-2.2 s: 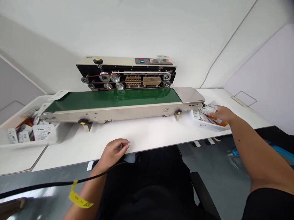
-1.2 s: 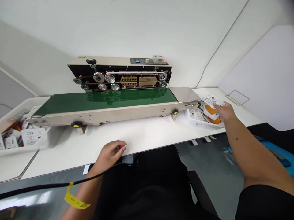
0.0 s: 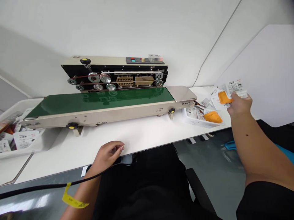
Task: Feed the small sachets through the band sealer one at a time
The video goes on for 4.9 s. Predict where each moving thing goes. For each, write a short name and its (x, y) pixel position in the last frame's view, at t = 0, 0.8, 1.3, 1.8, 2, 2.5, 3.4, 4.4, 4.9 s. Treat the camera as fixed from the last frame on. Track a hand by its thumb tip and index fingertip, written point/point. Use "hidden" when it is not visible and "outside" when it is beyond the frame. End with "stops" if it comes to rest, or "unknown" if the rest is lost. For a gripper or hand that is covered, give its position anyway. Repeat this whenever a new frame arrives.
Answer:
white sachet: hidden hidden hidden (107, 148) (106, 145) (174, 79) (45, 99) stops
white sachet: hidden hidden hidden hidden hidden (122, 139) (124, 140) (116, 140) (172, 82)
orange sachet: (225, 98) hidden hidden hidden hidden (123, 150) stops
left hand: (122, 147)/(123, 147) (130, 157)/(125, 137) (133, 151)/(129, 134) (123, 148)/(129, 145) (122, 147)/(125, 143) (116, 144)/(117, 138) (124, 148)/(124, 137) (119, 149)/(106, 137) (112, 147)/(106, 134)
right hand: (231, 93)/(236, 89) (131, 147)/(124, 144) (130, 160)/(124, 145) (127, 153)/(122, 144) (129, 143)/(122, 144) (182, 80)/(181, 79) (136, 134)/(132, 128) (123, 143)/(121, 136) (175, 88)/(175, 87)

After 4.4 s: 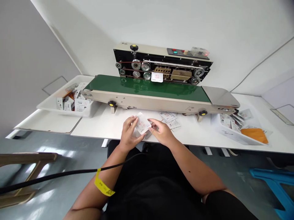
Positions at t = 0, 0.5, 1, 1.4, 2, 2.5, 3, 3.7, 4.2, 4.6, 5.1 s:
white sachet: (142, 123) (215, 79) (198, 79) (184, 79) (184, 79) (184, 79) (184, 79) (184, 79) (184, 79) hidden hidden
white sachet: hidden (144, 130) (144, 130) (145, 129) (134, 129) (139, 124) (207, 82) (185, 79) stops
white sachet: hidden (151, 125) (151, 125) (151, 125) (151, 125) (151, 125) (151, 125) (150, 129) (150, 135) (147, 130) (144, 132)
left hand: (145, 132)/(139, 118) (140, 129)/(137, 116) (146, 134)/(147, 120) (146, 131)/(148, 122) (131, 122)/(123, 115) (133, 126)/(123, 116) (132, 125)/(130, 119) (151, 136)/(153, 123) (151, 143)/(153, 131) (143, 129)/(143, 129) (143, 133)/(142, 134)
right hand: (149, 128)/(148, 121) (216, 86)/(218, 85) unknown

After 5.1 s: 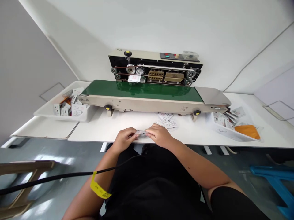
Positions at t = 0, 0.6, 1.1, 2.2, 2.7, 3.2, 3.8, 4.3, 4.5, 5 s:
white sachet: (141, 134) (196, 81) (181, 81) (181, 81) (181, 81) (181, 81) (181, 81) (181, 81) hidden hidden
white sachet: (157, 128) (157, 128) (158, 128) (177, 120) (203, 81) (148, 81) stops
orange sachet: (163, 131) (163, 131) (163, 131) (155, 135) (153, 134) (151, 136) (138, 125) (140, 125) (146, 133) (204, 81)
left hand: (139, 134)/(138, 136) (140, 135)/(141, 134) (144, 138)/(144, 133) (147, 147)/(153, 137) (146, 146)/(152, 135) (145, 143)/(151, 137) (133, 127)/(135, 129) (137, 131)/(137, 129) (141, 136)/(142, 134) (141, 134)/(142, 131)
right hand: (147, 134)/(144, 134) (198, 82)/(200, 83) (160, 129)/(160, 119) (174, 122)/(174, 119) (201, 79)/(203, 84) (184, 100)/(182, 95) (152, 136)/(149, 125) (153, 132)/(152, 120) (150, 134)/(147, 131) (205, 84)/(208, 82)

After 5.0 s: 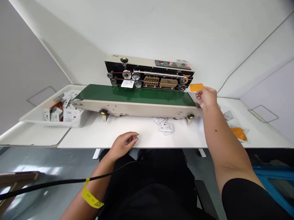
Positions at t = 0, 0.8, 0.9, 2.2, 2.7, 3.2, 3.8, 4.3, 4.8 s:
orange sachet: (197, 87) (75, 95) stops
white sachet: (166, 128) (165, 129) (159, 132) (181, 88) stops
white sachet: hidden hidden hidden (159, 130) (158, 127) (142, 138) (141, 133) (135, 131) (174, 94)
left hand: (137, 138)/(138, 135) (138, 140)/(140, 138) (138, 140)/(140, 138) (138, 140)/(140, 138) (139, 141)/(141, 138) (144, 144)/(144, 130) (134, 135)/(138, 132) (129, 135)/(133, 135) (139, 138)/(139, 126)
right hand: (198, 91)/(200, 88) (164, 134)/(162, 125) (162, 135)/(157, 127) (191, 94)/(190, 92) (158, 128)/(161, 117) (144, 140)/(143, 128) (146, 138)/(143, 130) (140, 132)/(138, 126) (180, 98)/(180, 92)

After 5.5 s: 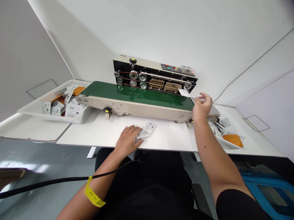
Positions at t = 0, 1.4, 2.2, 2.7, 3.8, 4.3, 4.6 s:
white sachet: (143, 133) (177, 109) (125, 81) stops
white sachet: (138, 136) (141, 138) (143, 145) (141, 135) (194, 93) (185, 92) (185, 92)
left hand: (142, 140)/(142, 129) (140, 139)/(141, 132) (138, 147)/(147, 143) (133, 135)/(137, 133) (139, 140)/(140, 136) stops
right hand: (194, 99)/(197, 94) (180, 111)/(180, 109) (193, 100)/(194, 97) (151, 131)/(145, 130) (197, 98)/(196, 97) (196, 92)/(197, 92) (154, 130)/(151, 127)

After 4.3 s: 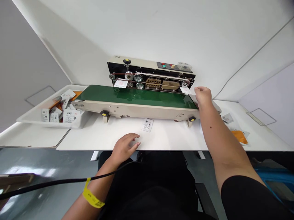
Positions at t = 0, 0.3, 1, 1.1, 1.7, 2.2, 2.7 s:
white sachet: (147, 125) (150, 125) (143, 136) (141, 135) (183, 100) (186, 89) (175, 88)
left hand: (138, 142)/(138, 138) (140, 143)/(140, 137) (143, 142)/(139, 129) (143, 142)/(139, 129) (137, 140)/(135, 127) stops
right hand: (194, 90)/(195, 89) (153, 131)/(149, 128) (145, 140)/(140, 132) (144, 140)/(142, 128) (184, 105)/(183, 100) (190, 87)/(191, 90) (228, 117)/(231, 113)

